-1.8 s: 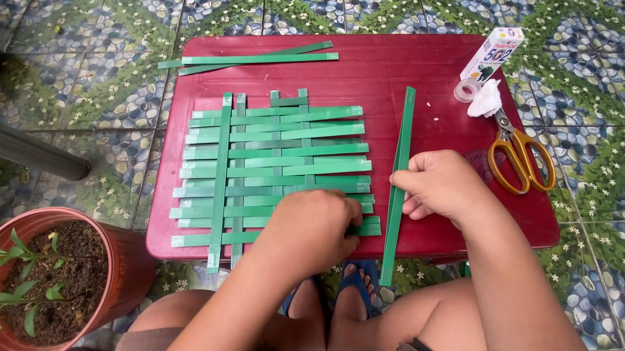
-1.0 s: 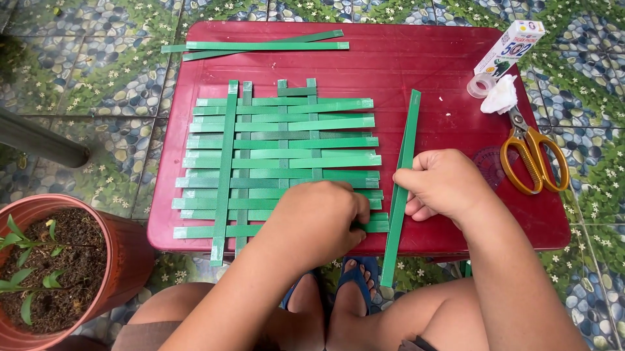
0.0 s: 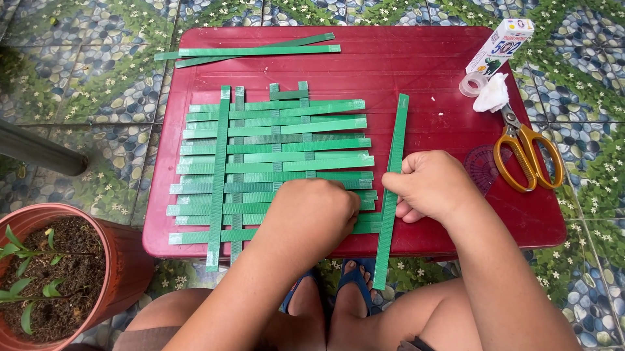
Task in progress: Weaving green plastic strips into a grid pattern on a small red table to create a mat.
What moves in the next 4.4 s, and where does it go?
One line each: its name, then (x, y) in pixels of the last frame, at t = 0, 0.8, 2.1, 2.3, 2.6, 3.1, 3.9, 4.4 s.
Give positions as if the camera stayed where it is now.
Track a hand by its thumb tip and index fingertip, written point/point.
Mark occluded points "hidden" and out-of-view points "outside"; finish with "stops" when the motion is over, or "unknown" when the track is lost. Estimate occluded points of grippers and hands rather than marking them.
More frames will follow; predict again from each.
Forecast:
left hand: (342, 213)/(341, 215) (337, 206)/(342, 214) (353, 210)/(347, 201) (353, 211)/(349, 200) (348, 205)/(349, 195) (344, 204)/(344, 194) (349, 182)/(348, 188) (345, 177)/(348, 188)
right hand: (387, 186)/(399, 197) (387, 184)/(400, 196) (391, 182)/(403, 193) (390, 180)/(399, 192) (385, 180)/(394, 191) (385, 180)/(395, 191) (383, 180)/(395, 190) (380, 175)/(396, 188)

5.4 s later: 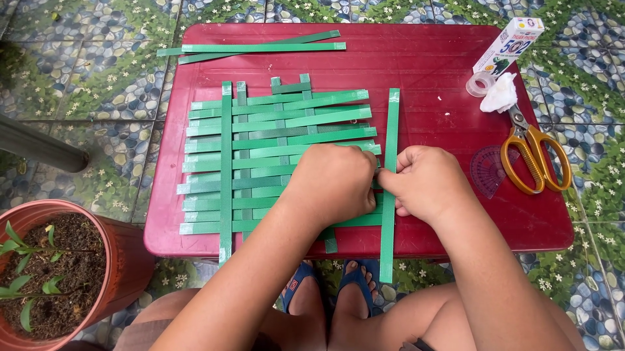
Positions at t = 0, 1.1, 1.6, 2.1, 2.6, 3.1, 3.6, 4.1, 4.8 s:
left hand: (363, 184)/(355, 179) (348, 177)/(348, 174) (345, 159)/(349, 163) (338, 151)/(345, 166) (354, 159)/(348, 162) (355, 159)/(349, 157) (345, 152)/(347, 150) (348, 157)/(341, 161) (351, 162)/(342, 152)
right hand: (382, 178)/(391, 182) (388, 175)/(393, 167) (386, 176)/(393, 167) (384, 178)/(391, 171) (384, 180)/(392, 172) (381, 179)/(390, 170) stops

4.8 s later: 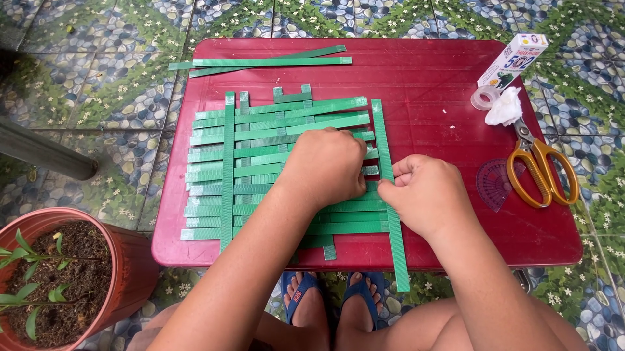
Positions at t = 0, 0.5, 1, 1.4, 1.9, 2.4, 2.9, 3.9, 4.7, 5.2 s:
left hand: (357, 170)/(348, 160) (352, 171)/(346, 162) (353, 173)/(347, 163) (355, 179)/(346, 166) (350, 161)/(351, 152) (355, 164)/(366, 157) (354, 168)/(364, 164) (342, 154)/(337, 151) (344, 156)/(334, 148) (355, 161)/(344, 151)
right hand: (383, 183)/(395, 175) (386, 184)/(392, 175) (380, 185)/(388, 177) (397, 268)/(434, 298) (370, 281)/(369, 303) (368, 277)/(358, 297) (368, 276)/(360, 298) (366, 277)/(358, 298) (370, 276)/(360, 300) (369, 278)/(364, 302)

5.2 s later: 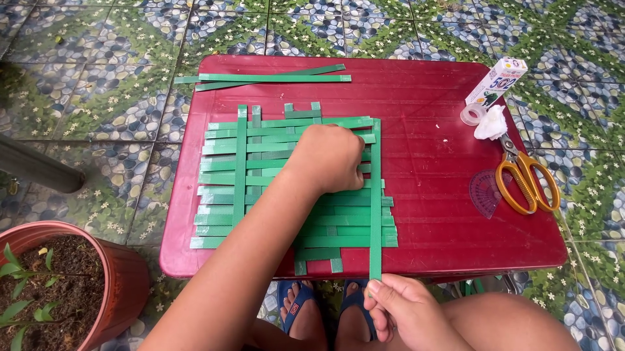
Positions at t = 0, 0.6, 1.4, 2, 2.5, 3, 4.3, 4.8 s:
left hand: (354, 171)/(344, 162) (353, 164)/(350, 157) (346, 171)/(344, 160) (340, 153)/(344, 155) (342, 148)/(341, 150) (352, 152)/(351, 152) (348, 156)/(348, 155) (348, 148)/(346, 151)

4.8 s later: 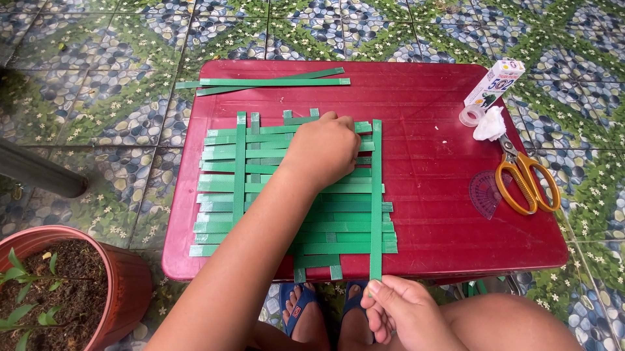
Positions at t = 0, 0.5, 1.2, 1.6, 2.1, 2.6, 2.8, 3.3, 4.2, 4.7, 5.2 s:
left hand: (347, 152)/(345, 155) (345, 159)/(344, 152) (343, 150)/(346, 155) (354, 165)/(345, 158) (349, 157)/(349, 151) (347, 163)/(348, 158) (347, 164)/(346, 156) (350, 163)/(351, 158) (343, 162)/(345, 156) (348, 163)/(347, 156) (352, 167)/(348, 160)

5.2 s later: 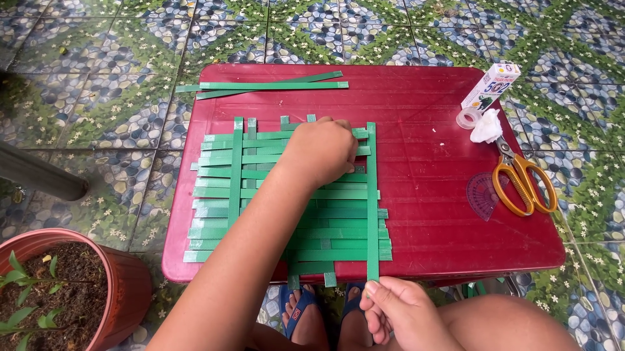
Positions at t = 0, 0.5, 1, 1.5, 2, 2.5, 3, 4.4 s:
left hand: (350, 169)/(346, 161) (348, 158)/(350, 152) (356, 165)/(353, 151) (359, 169)/(354, 155) (354, 159)/(361, 157) (349, 162)/(367, 150) (343, 159)/(355, 150) (344, 159)/(342, 160)

